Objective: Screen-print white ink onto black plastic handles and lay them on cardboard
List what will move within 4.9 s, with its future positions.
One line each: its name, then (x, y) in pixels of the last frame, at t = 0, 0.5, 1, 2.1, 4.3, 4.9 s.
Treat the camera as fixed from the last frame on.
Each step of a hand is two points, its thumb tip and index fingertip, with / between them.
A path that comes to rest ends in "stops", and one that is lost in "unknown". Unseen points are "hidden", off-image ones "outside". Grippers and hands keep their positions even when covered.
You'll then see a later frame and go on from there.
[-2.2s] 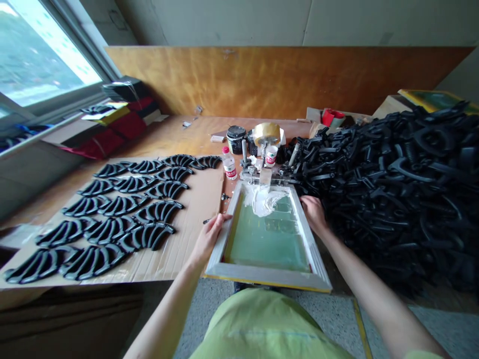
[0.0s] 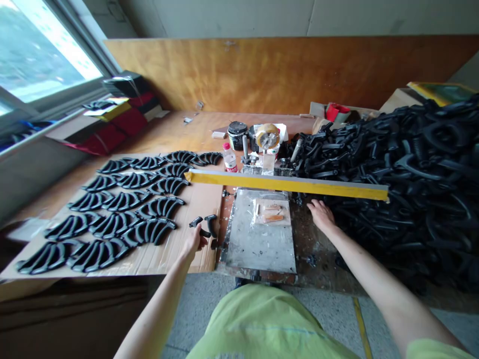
screen-printing frame with green mesh: (278, 182) (278, 182) (269, 225) (267, 231) (268, 221) (266, 229)
small wooden squeegee: (268, 163) (268, 163) (268, 163) (258, 200) (267, 173) (262, 200)
black plastic handle: hidden (279, 208) hidden hidden hidden (196, 233)
left hand: (204, 223)/(209, 241) (207, 193)/(213, 201) (222, 209)/(229, 208) (232, 227)/(229, 216) (221, 203)/(230, 204) (232, 227)/(230, 218)
right hand: (312, 211)/(304, 209) (286, 211)/(282, 206) (302, 193)/(295, 188) (265, 204)/(260, 196) unknown

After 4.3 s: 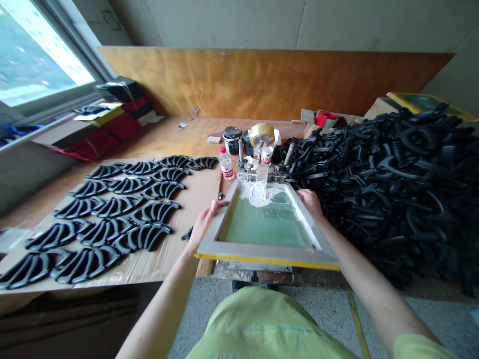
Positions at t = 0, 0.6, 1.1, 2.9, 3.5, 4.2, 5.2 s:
screen-printing frame with green mesh: (264, 221) (262, 230) (262, 232) (253, 186) (265, 217) (262, 231) (275, 181)
small wooden squeegee: (262, 174) (258, 200) (258, 212) (265, 168) (265, 168) (261, 214) (264, 165)
left hand: (219, 204)/(227, 204) (230, 228)/(227, 220) (230, 228)/(227, 221) (193, 235)/(192, 245) (216, 202)/(226, 202) (230, 229)/(227, 222) (213, 174)/(224, 176)

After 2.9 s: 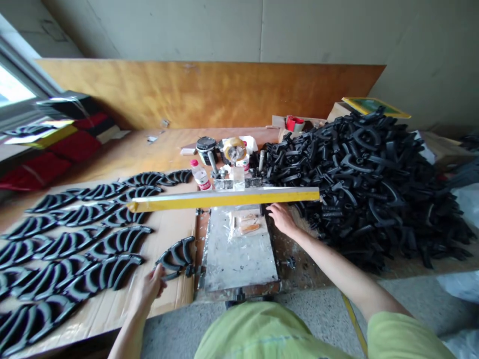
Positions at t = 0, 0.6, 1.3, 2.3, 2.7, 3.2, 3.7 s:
screen-printing frame with green mesh: (231, 197) (245, 228) (246, 242) (252, 190) (263, 186) stops
small wooden squeegee: (238, 175) (238, 175) (239, 226) (238, 175) stops
black plastic handle: (186, 249) (186, 249) (186, 249) (186, 249) (186, 249) (186, 249) (177, 249)
black plastic handle: hidden hidden hidden (247, 221) (244, 221) (194, 253) (144, 297)
left hand: (167, 261)/(167, 273) (183, 224)/(198, 221) (207, 249)/(205, 240) (174, 196)/(190, 194) (228, 247)/(236, 251) (193, 252)/(209, 254) (154, 289)/(162, 298)
right hand: (270, 214)/(267, 211) (271, 198)/(266, 198) (245, 224)/(243, 228) (265, 200)/(266, 197) (251, 222)/(248, 221) (204, 252)/(199, 253) (174, 269)/(179, 258)

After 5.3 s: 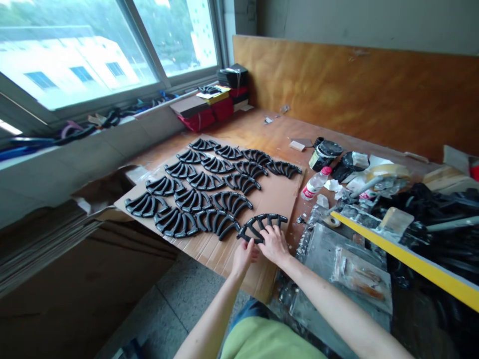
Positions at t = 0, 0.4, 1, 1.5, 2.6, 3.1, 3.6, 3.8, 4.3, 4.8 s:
screen-printing frame with green mesh: (397, 249) (397, 249) (397, 249) (397, 249) (377, 255) (377, 272) (363, 284) (341, 291) (331, 284) (332, 284)
small wooden squeegee: (395, 223) (395, 223) (395, 223) (395, 223) (395, 223) (395, 223) (395, 223) (395, 223) (381, 266) (402, 298)
black plastic handle: (277, 221) (292, 186) (288, 186) stops
black plastic handle: (267, 222) (285, 184) stops
black plastic handle: (259, 225) (278, 183) stops
black plastic handle: (251, 229) (272, 184) (268, 181) stops
black plastic handle: (245, 236) (266, 185) (262, 181) stops
black plastic handle: hidden hidden hidden outside (377, 287) hidden hidden hidden hidden hidden
left hand: (253, 238)/(255, 246) (272, 190)/(271, 193) (258, 235)/(256, 236) (294, 260)/(287, 255) (392, 256)/(379, 250) (388, 264)/(370, 255) (371, 273)/(356, 264) (343, 287)/(327, 264) (322, 277)/(311, 260) (324, 279)/(312, 261)
right hand: (260, 244)/(261, 235) (272, 190)/(276, 188) (282, 219)/(281, 211) outside (396, 295)/(380, 276) (380, 292)/(374, 278) (464, 295)/(448, 277) (416, 263)/(426, 244) (378, 264)/(372, 261) (378, 287)/(368, 284)

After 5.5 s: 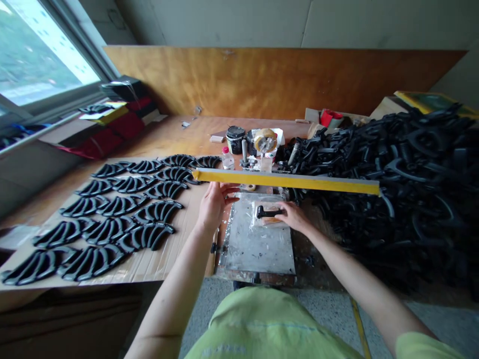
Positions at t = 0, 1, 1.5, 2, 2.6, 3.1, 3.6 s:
screen-printing frame with green mesh: (277, 181) (262, 182) (274, 179) (268, 224) (264, 232) (265, 232) (280, 180)
small wooden squeegee: (266, 166) (266, 166) (266, 166) (266, 166) (266, 215) (261, 199) (265, 166)
black plastic handle: (270, 212) (227, 227) (204, 235) stops
black plastic handle: hidden (384, 196) (267, 211) hidden hidden hidden (270, 213)
right hand: (283, 208)/(283, 203) (383, 203)/(387, 194) (268, 216)/(262, 213) (298, 199)/(293, 201) (270, 216)/(268, 219) (264, 205)/(259, 199) (285, 206)/(283, 200)

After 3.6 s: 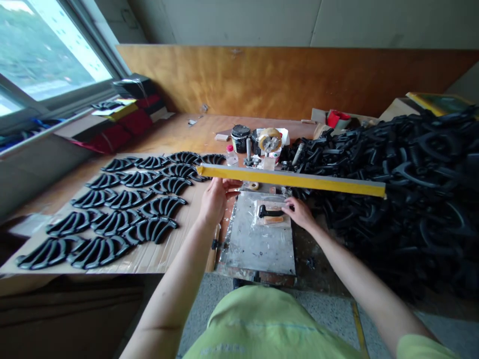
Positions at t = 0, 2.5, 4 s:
black plastic handle: (272, 212) (233, 242) (229, 244)
left hand: (223, 176)/(233, 175) (237, 243)/(238, 242) (234, 245)/(235, 240)

